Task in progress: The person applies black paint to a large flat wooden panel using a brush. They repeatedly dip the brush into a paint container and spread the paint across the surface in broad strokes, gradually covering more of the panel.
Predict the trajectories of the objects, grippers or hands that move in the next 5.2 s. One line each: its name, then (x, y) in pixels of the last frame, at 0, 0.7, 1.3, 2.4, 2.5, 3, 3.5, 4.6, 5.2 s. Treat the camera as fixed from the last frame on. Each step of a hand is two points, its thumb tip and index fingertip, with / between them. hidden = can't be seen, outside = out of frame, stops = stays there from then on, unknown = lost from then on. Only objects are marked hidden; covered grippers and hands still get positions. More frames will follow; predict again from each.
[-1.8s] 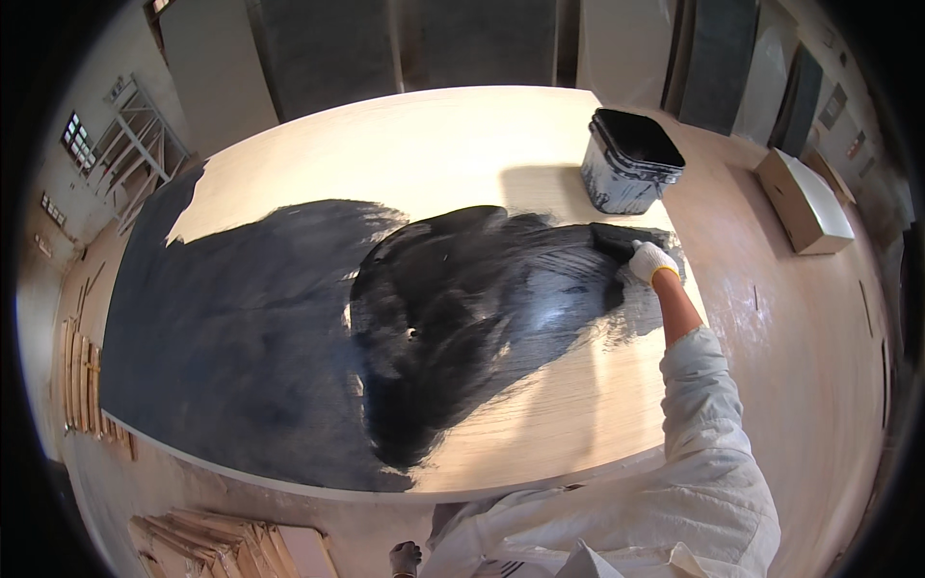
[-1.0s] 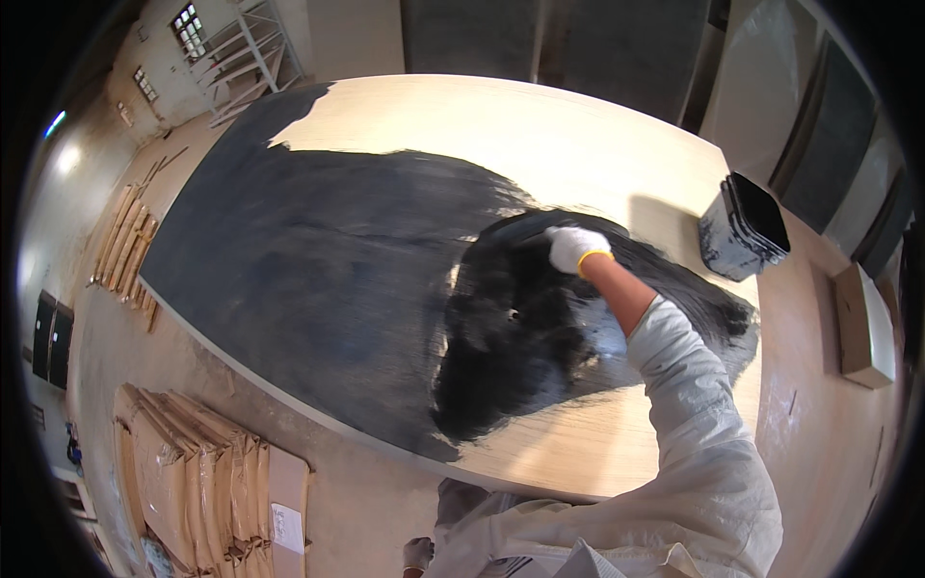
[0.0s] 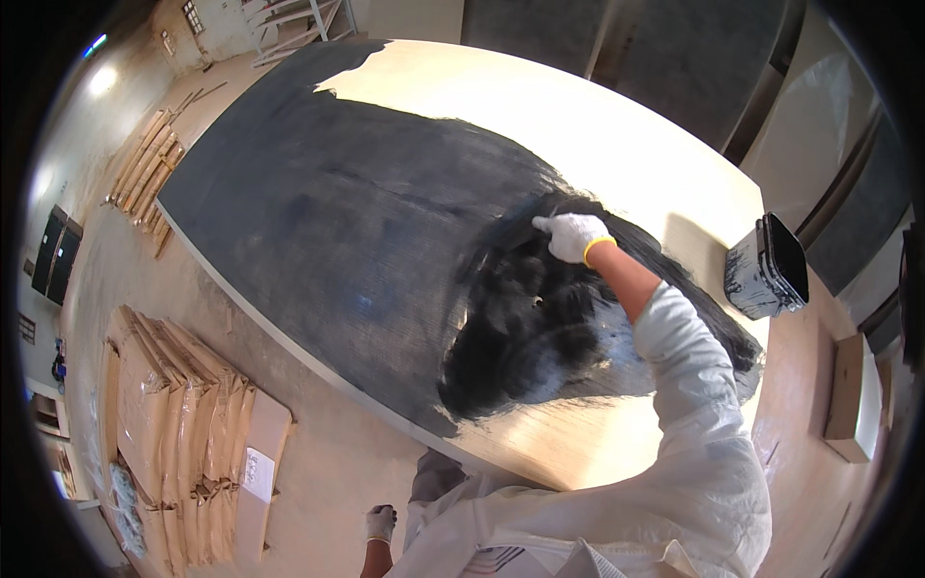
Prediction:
wide black paintbrush: (517, 230) (522, 291) (553, 295) (669, 324) (684, 322) (622, 338) (629, 331) (720, 389) (747, 366)
left hand: (389, 504)/(392, 505) (397, 508)/(402, 508) (395, 508)/(400, 510) (465, 570)/(468, 569) (460, 569)/(463, 569) (442, 564)/(445, 562) (460, 560)/(460, 557) (537, 478)/(542, 469) (528, 472)/(529, 460)
right hand: (556, 244)/(533, 222) (567, 319)/(532, 300) (589, 322)/(567, 292) (701, 333)/(685, 316) (714, 336)/(700, 317) (658, 348)/(643, 328) (649, 348)/(645, 337) (718, 413)/(723, 399) (774, 391)/(759, 371)

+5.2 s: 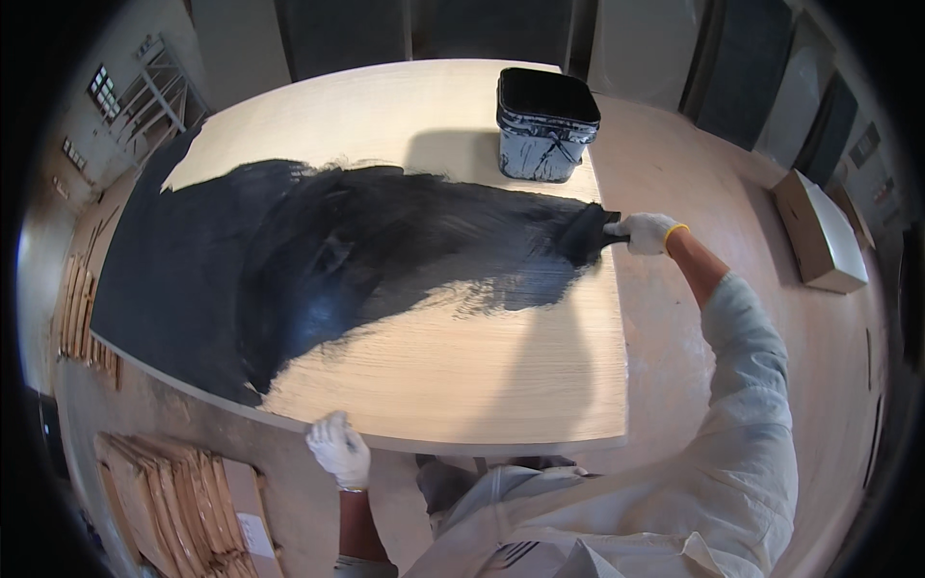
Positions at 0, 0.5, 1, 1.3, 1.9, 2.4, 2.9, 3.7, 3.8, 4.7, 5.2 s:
wide black paintbrush: (587, 234) (606, 232) (610, 243) (607, 247) (552, 279) (529, 294) (531, 272) (584, 234) (586, 256) (597, 285) (602, 354)
left hand: (348, 424)/(342, 411) (404, 429)/(376, 418) (397, 434)/(371, 422) (398, 430)/(372, 419) (398, 427)/(372, 418) (528, 367)/(511, 341) (490, 276)/(496, 255) (551, 220)/(561, 208) (552, 234)/(563, 222) (565, 281)/(569, 265) (570, 344)/(570, 328)
right hand: (641, 246)/(609, 232) (655, 224)/(622, 227) (652, 219)/(619, 226) (646, 236)/(617, 241) (606, 262)/(566, 260) (526, 331)/(526, 314) (618, 391)/(595, 370) (679, 438)/(671, 423) (682, 438)/(674, 423) (624, 498)/(627, 482) (628, 496)/(633, 478)

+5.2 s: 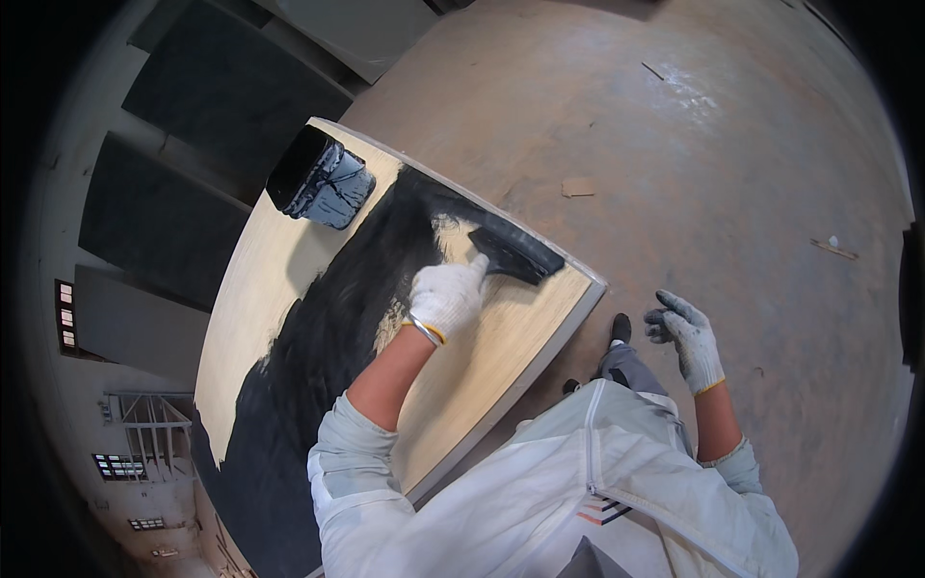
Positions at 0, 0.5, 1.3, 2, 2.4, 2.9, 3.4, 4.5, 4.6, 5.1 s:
wide black paintbrush: (510, 253) (511, 256) (532, 274) (437, 236) (447, 247) (440, 240) (486, 276) (509, 258) (526, 297) (513, 288)
left hand: (476, 277)/(469, 266) (488, 286)/(482, 277) (504, 303)/(495, 287) (415, 264)/(411, 248) (418, 276)/(411, 268) (415, 268)/(412, 254) (443, 293)/(443, 277) (466, 283)/(470, 260) (472, 309)/(480, 287) (455, 278)/(467, 261)
right hand: (666, 315)/(660, 295) (666, 337)/(660, 318) (679, 405)/(680, 393) (685, 403)/(685, 393) (690, 395)/(689, 388) (686, 392)/(686, 384) (686, 387)/(687, 376) (688, 398)/(689, 388) (688, 406)/(689, 396) (681, 407)/(680, 397)

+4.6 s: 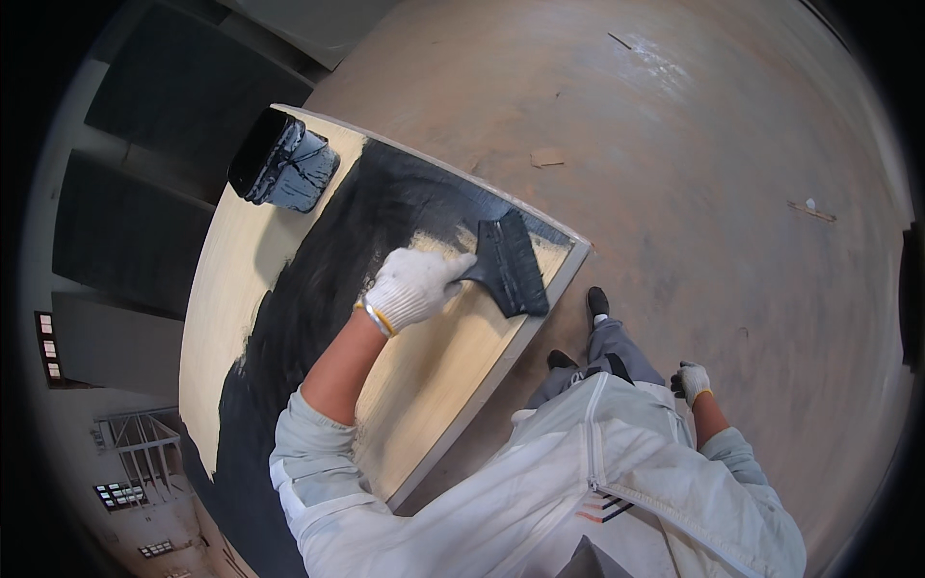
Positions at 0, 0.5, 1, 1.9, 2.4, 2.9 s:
wide black paintbrush: (506, 264) (491, 256) (499, 280) (520, 266) (495, 293) (497, 269)
left hand: (449, 281)/(455, 257) (429, 250)/(439, 232) (443, 250)/(464, 242) (458, 244)/(480, 234) (436, 267)/(458, 253) (437, 246)/(451, 236)

